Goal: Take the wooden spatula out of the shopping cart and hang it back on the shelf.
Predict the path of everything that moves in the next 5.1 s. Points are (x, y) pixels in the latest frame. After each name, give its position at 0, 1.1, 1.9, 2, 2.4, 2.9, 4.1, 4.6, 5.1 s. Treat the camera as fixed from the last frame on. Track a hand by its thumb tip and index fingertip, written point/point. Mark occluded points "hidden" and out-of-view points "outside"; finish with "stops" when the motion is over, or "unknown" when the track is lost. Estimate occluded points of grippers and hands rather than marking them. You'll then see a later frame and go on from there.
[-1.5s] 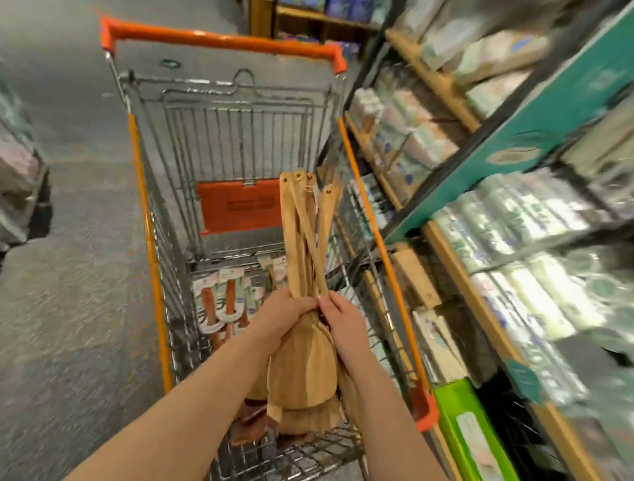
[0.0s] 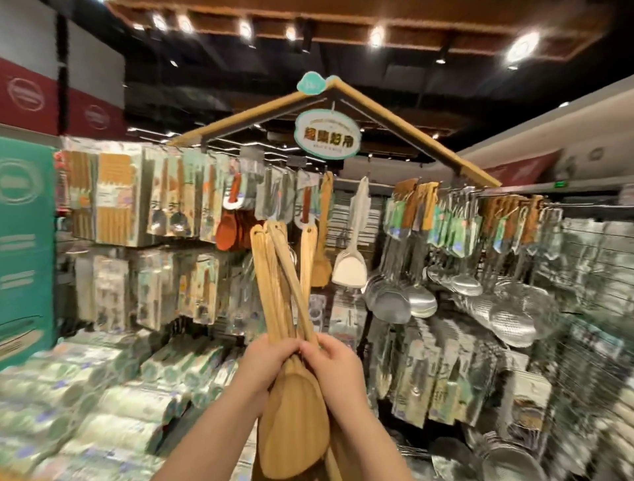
light wooden spatula: (313, 352) (330, 259) (321, 254) (322, 250) (318, 244) (312, 225) hidden hidden hidden
light wooden spatula: (300, 352) (279, 259) (270, 245) (267, 243) (264, 249) (292, 254) (309, 246) (315, 239) (306, 224)
brown wooden spatula with tag: (291, 352) (273, 266) (267, 252) (263, 247) (260, 253) (286, 259) (287, 238) (288, 228) (298, 233)
light wooden spatula: (283, 352) (269, 266) (263, 249) (260, 247) (257, 250) (283, 259) (284, 238) (285, 231) (295, 233)
light wooden spatula: (276, 352) (265, 266) (260, 249) (256, 247) (253, 250) (279, 259) (280, 238) (281, 231) (291, 233)
left hand: (305, 347)/(310, 340) (281, 264)/(282, 263) (275, 249)/(273, 243) (271, 246)/(270, 241) (269, 253)/(266, 246) (293, 257)/(297, 251) (289, 244)/(291, 241) (289, 239)/(290, 237) (302, 243)/(302, 240)
right hand: (301, 340)/(292, 336) (323, 242)/(330, 242) (319, 239)/(325, 243) (319, 242)/(325, 245) (317, 244)/(330, 242) (291, 235)/(292, 234) (320, 219)/(316, 222) (321, 219)/(315, 227) (332, 208)/(333, 210)

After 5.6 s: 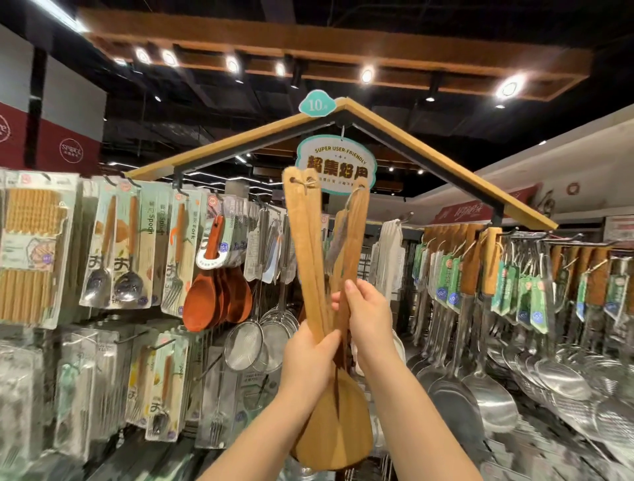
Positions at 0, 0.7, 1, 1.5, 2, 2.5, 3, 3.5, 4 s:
brown wooden spatula with tag: (344, 322) (345, 330) (345, 334) (346, 341) (349, 334) (350, 337) (349, 335) (339, 317) (323, 303)
light wooden spatula: (322, 322) (301, 316) (300, 320) (303, 322) (300, 321) (301, 314) (303, 317) (295, 288) (309, 279)
light wooden spatula: (316, 322) (295, 316) (295, 320) (297, 322) (295, 321) (296, 314) (298, 316) (290, 287) (302, 278)
left hand: (337, 330)/(341, 318) (312, 320)/(313, 318) (312, 325)/(313, 321) (314, 325)/(316, 324) (310, 328)/(313, 325) (311, 320)/(312, 318) (312, 324)/(314, 322) (302, 297)/(304, 295) (313, 288)/(316, 282)
right hand: (349, 281)/(337, 287) (345, 283)/(333, 287) (345, 292)/(336, 294) (346, 295)/(336, 296) (350, 289)/(338, 292) (353, 290)/(341, 296) (350, 287)/(337, 294) (339, 281)/(337, 286) (357, 258)/(349, 257)

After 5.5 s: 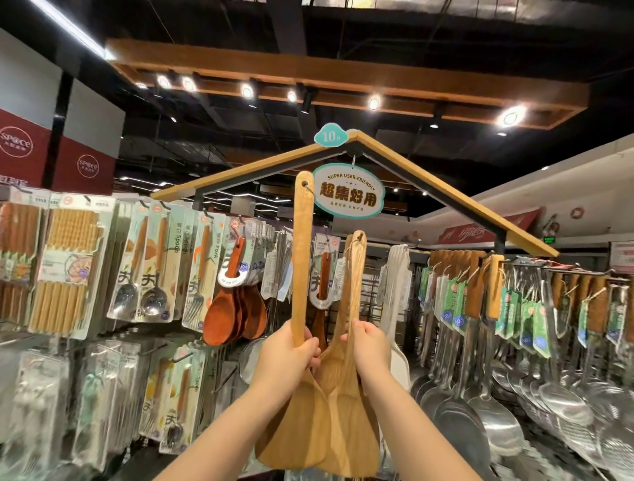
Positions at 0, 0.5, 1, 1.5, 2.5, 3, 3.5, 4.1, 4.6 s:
light wooden spatula: (352, 357) (352, 346) (347, 329) (340, 319) hidden hidden hidden hidden hidden
light wooden spatula: (298, 332) (291, 328) (284, 319) (308, 326) (350, 353) (354, 355) (358, 346) (345, 325) (350, 312)
left hand: (312, 338)/(313, 340) (303, 337)/(305, 338) (296, 333)/(297, 333) (322, 342)/(321, 346) (359, 349)/(362, 341) (360, 349)/(365, 344) (348, 354)/(347, 362) (331, 330)/(333, 337) (338, 320)/(336, 327)
right hand: (360, 317)/(345, 329) (358, 316)/(349, 328) (357, 316)/(355, 330) (361, 275)/(365, 271) (348, 329)/(357, 297) (355, 330)/(361, 301) (360, 326)/(362, 301) (350, 321)/(355, 298) (365, 326)/(386, 309)

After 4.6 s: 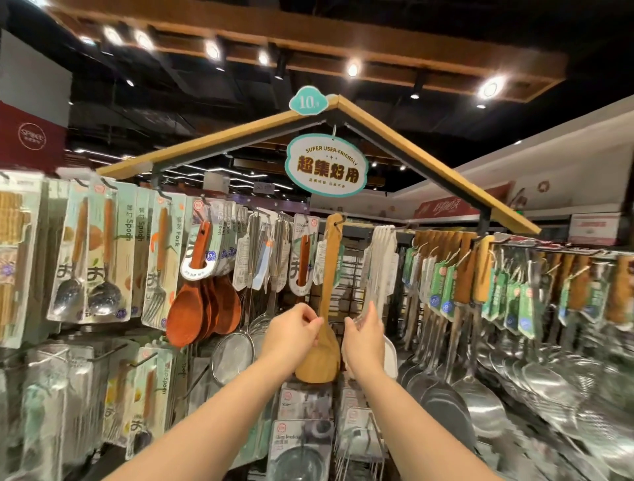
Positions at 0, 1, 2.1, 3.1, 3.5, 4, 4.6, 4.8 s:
left hand: (320, 313)/(318, 321) outside unknown
right hand: (349, 316)/(371, 296) outside unknown

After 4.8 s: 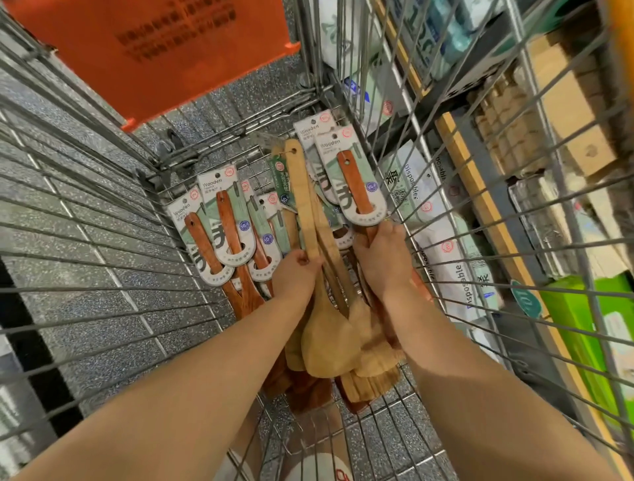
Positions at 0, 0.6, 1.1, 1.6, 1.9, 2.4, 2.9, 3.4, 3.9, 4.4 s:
reddish wooden spatula with card: (371, 233) (371, 241) (370, 215) (399, 226) hidden hidden hidden hidden hidden hidden
orange-brown wooden spatula with card: (355, 223) (361, 226) (354, 197) (377, 216) hidden hidden hidden hidden hidden hidden
dark red wooden spatula with card: hidden hidden (341, 216) (334, 262) hidden hidden hidden hidden hidden hidden
light wooden spatula with green tag: (316, 266) (319, 252) (316, 247) hidden hidden hidden hidden hidden hidden hidden
left hand: (319, 252)/(313, 255) (313, 239)/(316, 233) (354, 202)/(375, 218) (393, 201)/(404, 196) unknown
right hand: (357, 236)/(375, 228) (359, 250)/(375, 246) (344, 219)/(346, 218) (378, 203)/(348, 211) unknown

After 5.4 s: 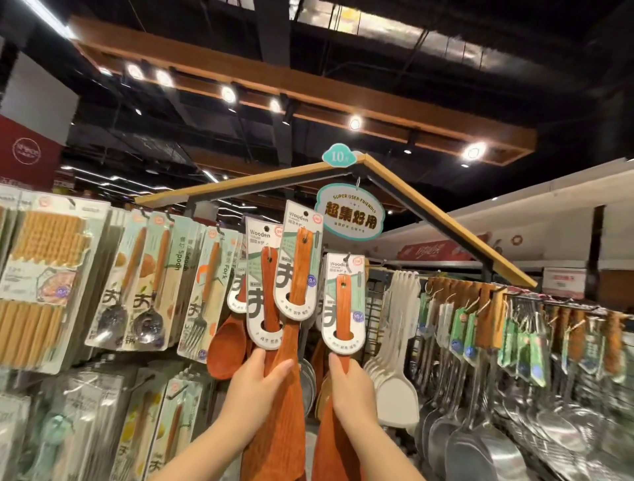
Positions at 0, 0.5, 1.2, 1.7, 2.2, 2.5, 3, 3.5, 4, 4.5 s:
reddish wooden spatula with card: (341, 377) (335, 356) hidden hidden (343, 375) stops
orange-brown wooden spatula with card: (289, 342) (282, 321) (318, 336) (347, 361) (350, 370) (357, 375) (360, 386) (358, 387) (355, 380) (360, 388)
dark red wooden spatula with card: (269, 367) (267, 342) (302, 363) (292, 376) (293, 379) (294, 373) (328, 281) (340, 248) (341, 248) (343, 255)
left hand: (287, 351)/(285, 341) (284, 333)/(278, 327) (317, 350)/(310, 328) (298, 346)/(306, 359) (299, 350)/(307, 365) (299, 347)/(306, 364) (344, 267)/(342, 267) (352, 248)/(355, 249) (357, 256)/(353, 255) (361, 262)/(352, 260)
right hand: (335, 351)/(330, 368) (326, 340)/(329, 355) (311, 321)/(313, 322) (340, 349)/(343, 352) (344, 360)/(350, 364) (351, 364)/(357, 366) (354, 374)/(358, 379) (351, 373)/(360, 379) (349, 372)/(357, 381) (354, 379)/(359, 384)

